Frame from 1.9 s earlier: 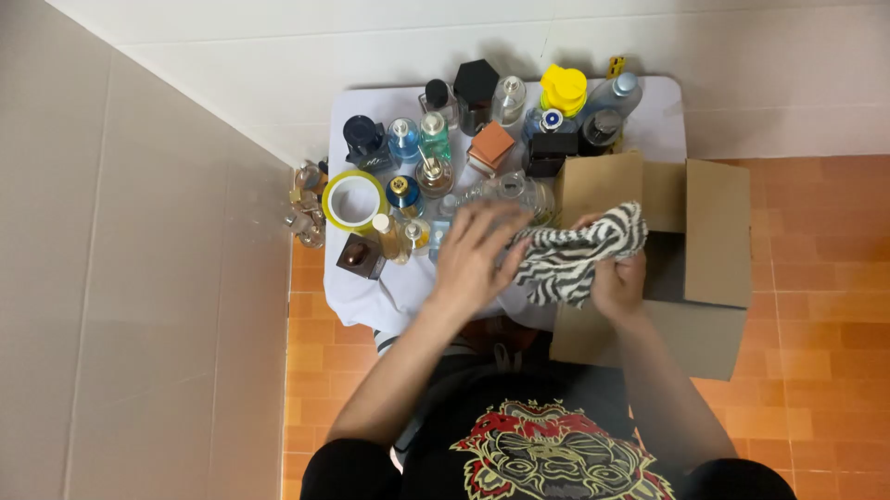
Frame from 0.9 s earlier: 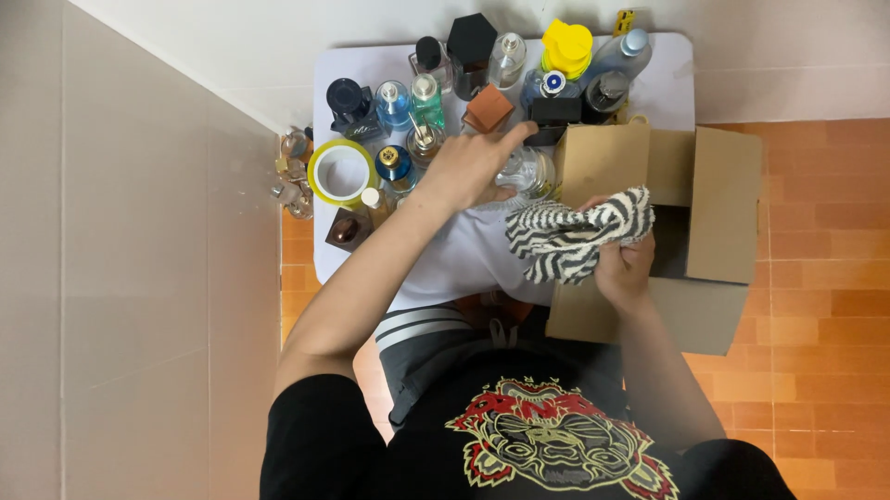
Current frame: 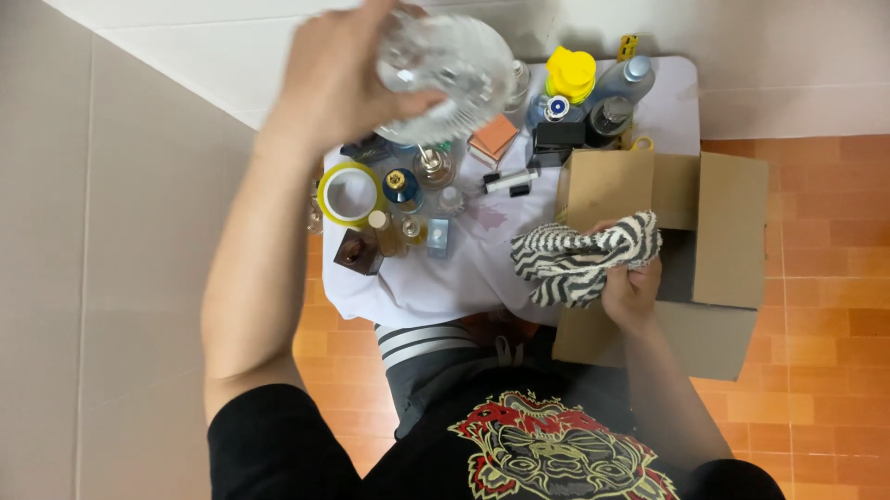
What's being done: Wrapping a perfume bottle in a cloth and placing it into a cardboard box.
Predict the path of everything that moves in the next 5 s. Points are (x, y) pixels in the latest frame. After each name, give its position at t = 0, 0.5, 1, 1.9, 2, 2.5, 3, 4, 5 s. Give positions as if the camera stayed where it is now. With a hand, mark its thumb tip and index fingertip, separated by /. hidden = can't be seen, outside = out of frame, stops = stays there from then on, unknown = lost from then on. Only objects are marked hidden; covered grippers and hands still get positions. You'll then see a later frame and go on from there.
large ribbed clear glass bottle: (445, 78) (353, 32) (378, 65) (384, 76) (382, 76) (373, 87) stops
zebra-striped cloth: (581, 260) (577, 256) (573, 252) (566, 258) (565, 259) (560, 264) (559, 268) (555, 263) (541, 265)
left hand: (437, 102)/(418, 17) (346, 41)/outside (370, 82)/(360, 26) (373, 88)/(370, 44) (374, 87)/(370, 36) (357, 49)/(356, 30) (532, 292)/(539, 287) (531, 282)/(556, 249) (520, 277)/(550, 256)
right hand: (612, 245)/(595, 236) (608, 243)/(590, 234) (602, 242)/(587, 234) (589, 245)/(572, 235) (588, 247)/(571, 237) (574, 262)/(571, 241) (560, 255)/(562, 252) (560, 260)/(560, 260) (539, 271)/(546, 260)

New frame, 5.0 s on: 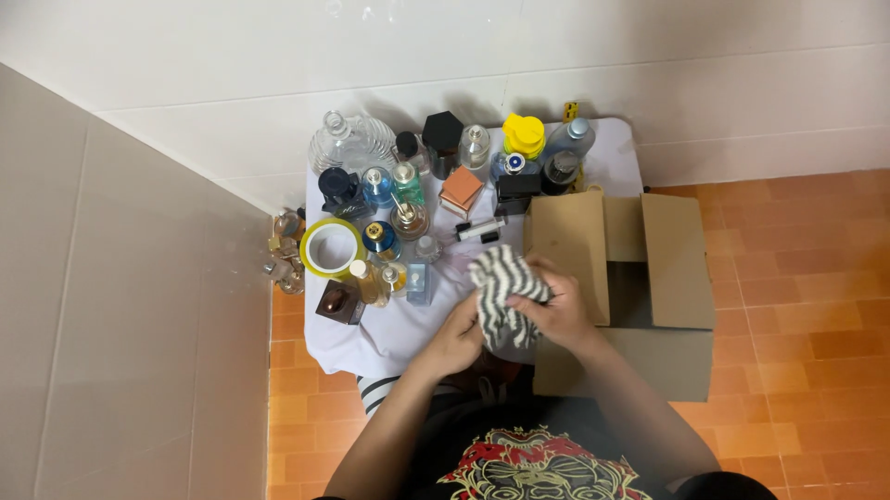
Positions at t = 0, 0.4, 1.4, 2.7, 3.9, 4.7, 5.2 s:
zebra-striped cloth: (506, 293) (509, 289) (489, 299) (502, 295) (495, 301) stops
left hand: (489, 306)/(514, 285) (491, 304)/(520, 294) (485, 301)/(496, 325) (484, 300)/(501, 321) (478, 319)/(498, 321) (483, 320)/(504, 319) (480, 323)/(498, 328)
right hand: (504, 298)/(510, 289) (512, 287)/(517, 288) (487, 305)/(497, 297) (506, 287)/(519, 298) (494, 293)/(511, 294) stops

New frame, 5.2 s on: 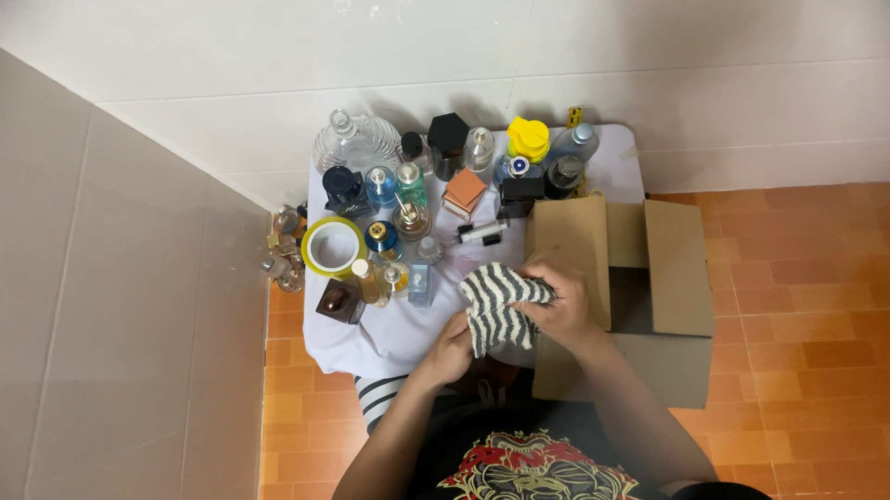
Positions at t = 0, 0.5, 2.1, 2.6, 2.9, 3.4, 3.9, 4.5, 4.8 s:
zebra-striped cloth: (501, 304) (499, 302) hidden (568, 165) stops
small clear glass vial: hidden hidden (498, 292) (526, 292) (542, 285) (537, 291) (530, 294) (532, 273) (531, 274)
small black cap: (464, 228) (464, 228) (464, 228) (464, 228) (464, 228) (468, 228) (471, 228) (477, 212) (478, 204)
left hand: (484, 326)/(502, 331) (480, 303)/(504, 309) (495, 299)/(507, 286) (515, 296)/(528, 282) (497, 271)/(500, 263) (479, 251)/(473, 234) (483, 256)/(474, 242) (487, 253)/(480, 222) (484, 231)/(488, 209)
right hand: (503, 298)/(515, 282) (495, 303)/(506, 298) unknown

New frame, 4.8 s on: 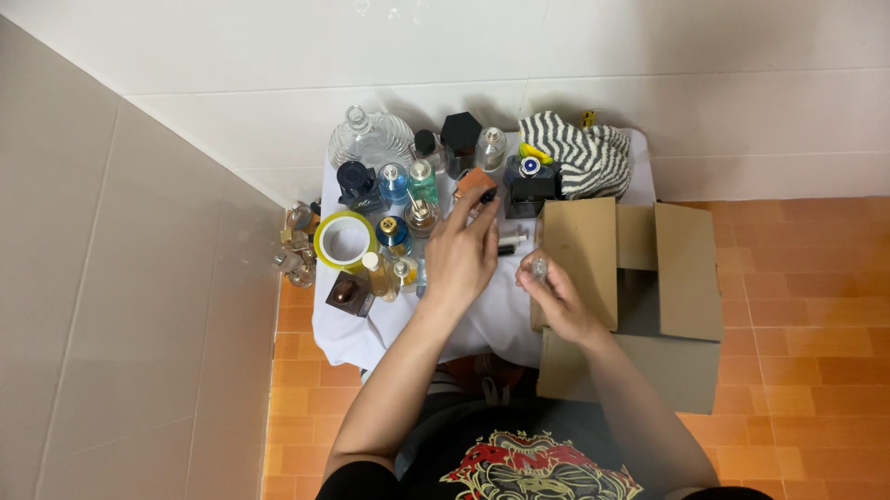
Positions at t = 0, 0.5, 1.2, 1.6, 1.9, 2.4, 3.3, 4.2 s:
small clear glass vial: (538, 268) (530, 279) (524, 275) (519, 278) (521, 281) (517, 277) (519, 279) (526, 275)
small black cap: (488, 196) (499, 237) (492, 246) (484, 245) (477, 244) (496, 251) (490, 243) (520, 253)
left hand: (493, 223)/(497, 202) (507, 249)/(494, 246) (499, 255)/(500, 227) (490, 255)/(493, 225) (483, 253)/(485, 221) (498, 260)/(504, 228) (492, 255)/(498, 222) (519, 266)/(527, 236)
right hand: (523, 272)/(519, 275) (530, 267)/(519, 290) (514, 276)/(505, 287) (516, 277)/(505, 288) (517, 279)/(504, 291) (518, 279)/(507, 290) (522, 276)/(507, 286) (522, 278)/(513, 292)

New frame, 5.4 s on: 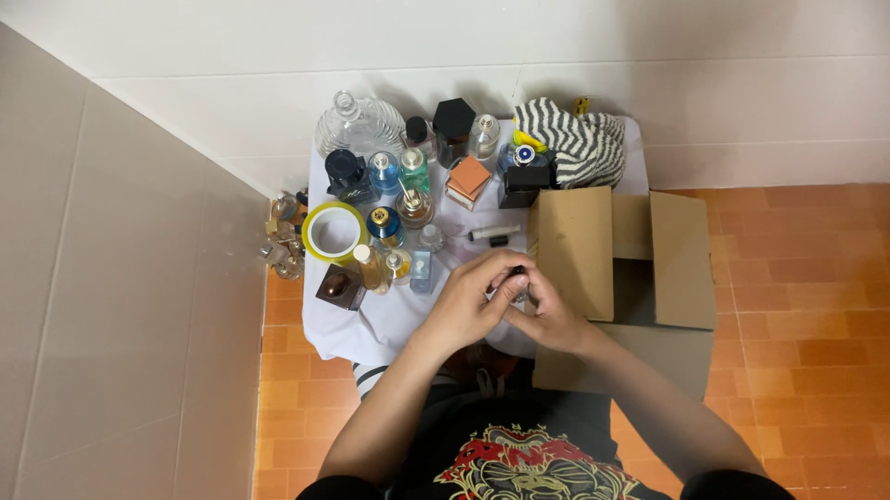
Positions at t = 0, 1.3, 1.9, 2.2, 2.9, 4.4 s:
small clear glass vial: (520, 294) (521, 271) (524, 280) (530, 280) (538, 261) (520, 274)
small black cap: (519, 271) (522, 259) (518, 264) (526, 264) (535, 246) (516, 257)
left hand: (527, 275)/(539, 261) (530, 271)/(532, 234) (533, 274)/(523, 247) (536, 275)/(531, 259) (543, 270)/(542, 234) (522, 261)/(534, 242)
right hand: (493, 306)/(494, 275) (500, 273)/(501, 273) (501, 279)/(501, 264) (511, 274)/(505, 267) (515, 260)/(515, 263) (508, 277)/(501, 277)

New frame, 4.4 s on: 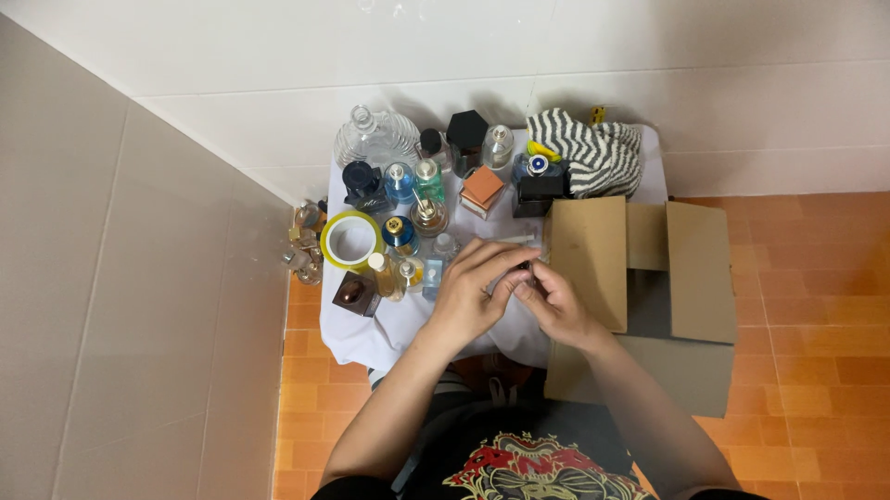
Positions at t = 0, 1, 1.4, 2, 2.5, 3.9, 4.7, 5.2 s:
small black cap: (526, 265) (528, 263) (518, 257) (522, 256) (521, 265) (542, 297) (532, 269) (520, 271)
left hand: (529, 270)/(540, 251) (525, 266)/(540, 257) (528, 263)/(533, 250) (531, 260)/(538, 247) (529, 278)/(536, 253) (553, 323)/(554, 285) (537, 277)/(547, 257) (530, 276)/(533, 265)
right hand: (519, 285)/(513, 285) (512, 278)/(509, 255) (510, 275)/(507, 263) (527, 274)/(509, 260) (526, 278)/(510, 253) (529, 308)/(518, 292) (525, 287)/(514, 286) (518, 286)/(511, 291)

